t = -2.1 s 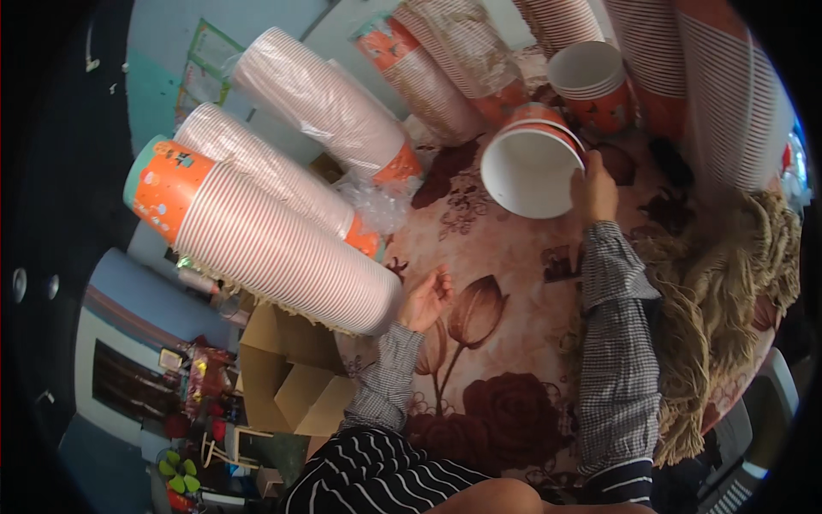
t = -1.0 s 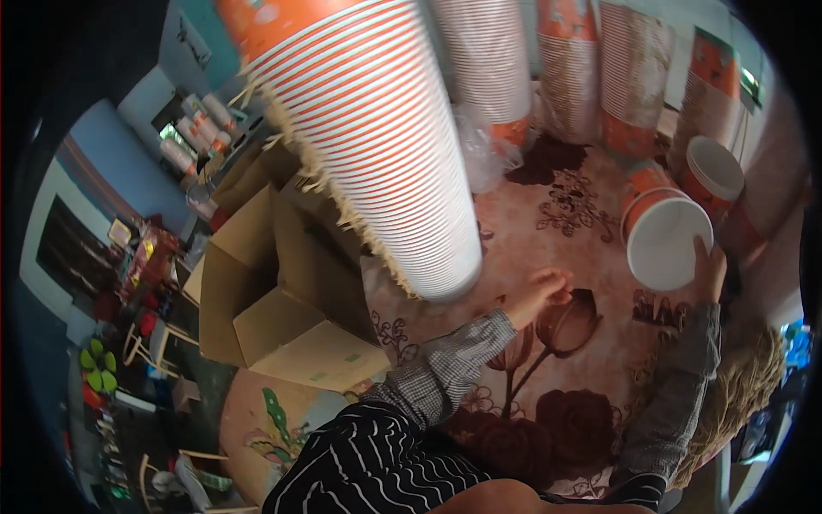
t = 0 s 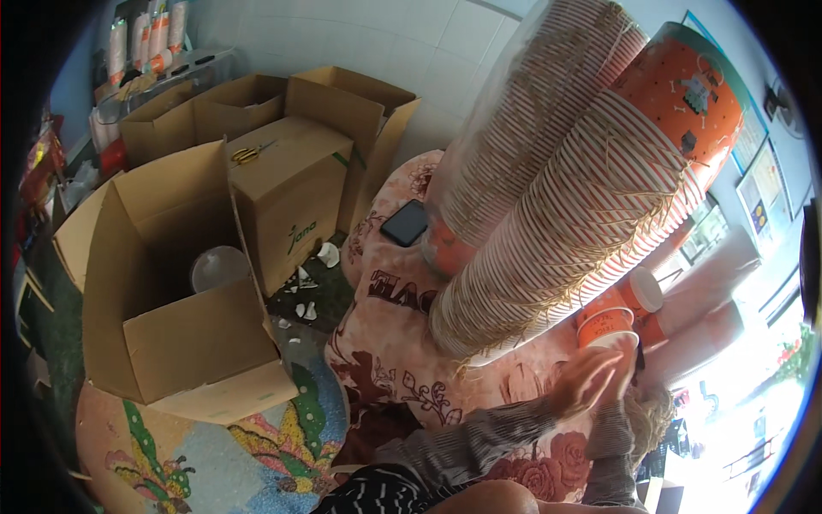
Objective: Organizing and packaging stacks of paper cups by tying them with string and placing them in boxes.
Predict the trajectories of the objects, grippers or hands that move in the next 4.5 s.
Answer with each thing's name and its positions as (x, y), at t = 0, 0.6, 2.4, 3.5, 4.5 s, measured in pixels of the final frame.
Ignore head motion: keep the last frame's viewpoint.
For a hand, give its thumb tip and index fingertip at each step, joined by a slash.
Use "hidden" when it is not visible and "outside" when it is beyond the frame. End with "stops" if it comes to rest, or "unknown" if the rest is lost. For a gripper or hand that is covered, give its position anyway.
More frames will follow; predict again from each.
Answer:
tall stack of orange paper cups with twine: (591, 212) (600, 210) (618, 212) (617, 217) (605, 217)
short loose stack of orange paper cups: (606, 321) (623, 333) stops
left hand: (606, 368)/(612, 352) (503, 337)/(468, 291) (515, 314)/(494, 266) (494, 292)/(479, 270) (483, 292)/(471, 275)
right hand: (621, 347)/(624, 334) (585, 303)/(566, 285) (582, 270)/(566, 255) outside/(657, 24) (611, 27)/(604, 85)

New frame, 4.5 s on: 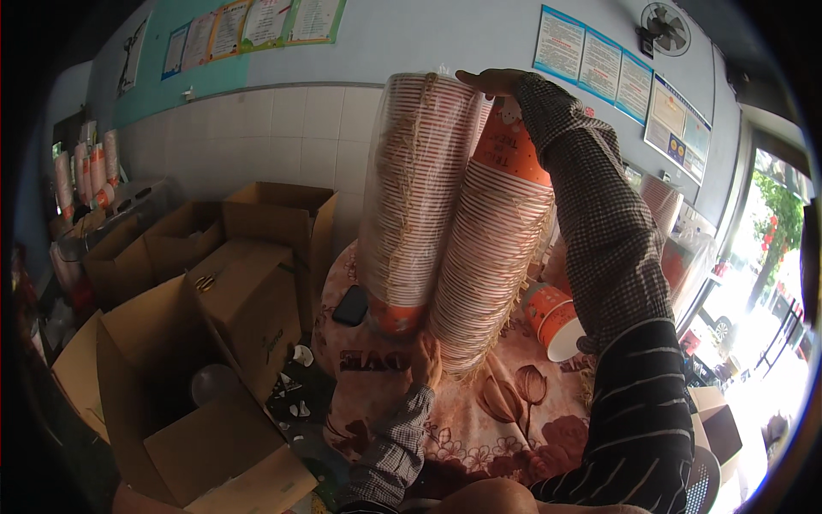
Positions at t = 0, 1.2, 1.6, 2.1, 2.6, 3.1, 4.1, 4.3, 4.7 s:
tall stack of orange paper cups with twine: (491, 242) (479, 237) (485, 239) (503, 234) (461, 241) (489, 230) (471, 238) (457, 248) (389, 236)
left hand: (429, 341)/(415, 331) (425, 341)/(409, 331) (426, 342)/(410, 333) (441, 339)/(427, 328) (416, 348)/(397, 336) (464, 329)/(445, 303) (445, 331)/(418, 315) (393, 325)/(387, 315) (338, 337)/(348, 326)
right hand: (437, 93)/(448, 142) (456, 68)/(478, 83) (459, 74)/(481, 95) (497, 75)/(509, 67) (508, 87)/(511, 76) (511, 284)/(488, 288) (504, 302)/(477, 305) (487, 330)/(470, 320) (455, 368)/(474, 344)

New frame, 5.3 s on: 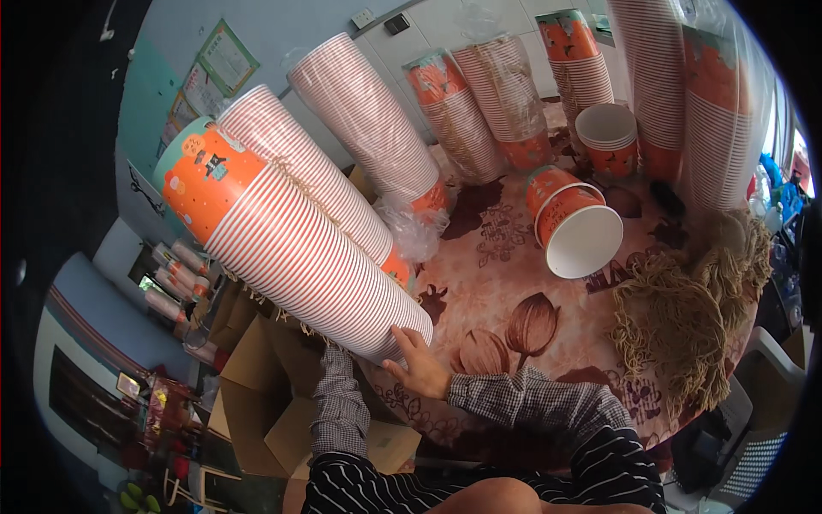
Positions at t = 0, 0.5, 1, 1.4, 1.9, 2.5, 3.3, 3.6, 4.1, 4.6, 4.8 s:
tall stack of orange paper cups with twine: (293, 251) (286, 256) (264, 253) (265, 265) hidden hidden (274, 271) (262, 273) (279, 273) (242, 283) (273, 278)
left hand: (323, 306)/(333, 295) (319, 338)/(326, 330) (316, 329)/(322, 317) (324, 339)/(336, 327) unknown
right hand: (387, 364)/(397, 325) (410, 317)/(416, 292) (383, 346)/(402, 313) (380, 350)/(395, 314) (368, 360)/(355, 350) (688, 201)/(699, 248) (562, 492)/(522, 464) (544, 465)/(535, 438) (561, 418)/(546, 395) outside outside/(464, 504)

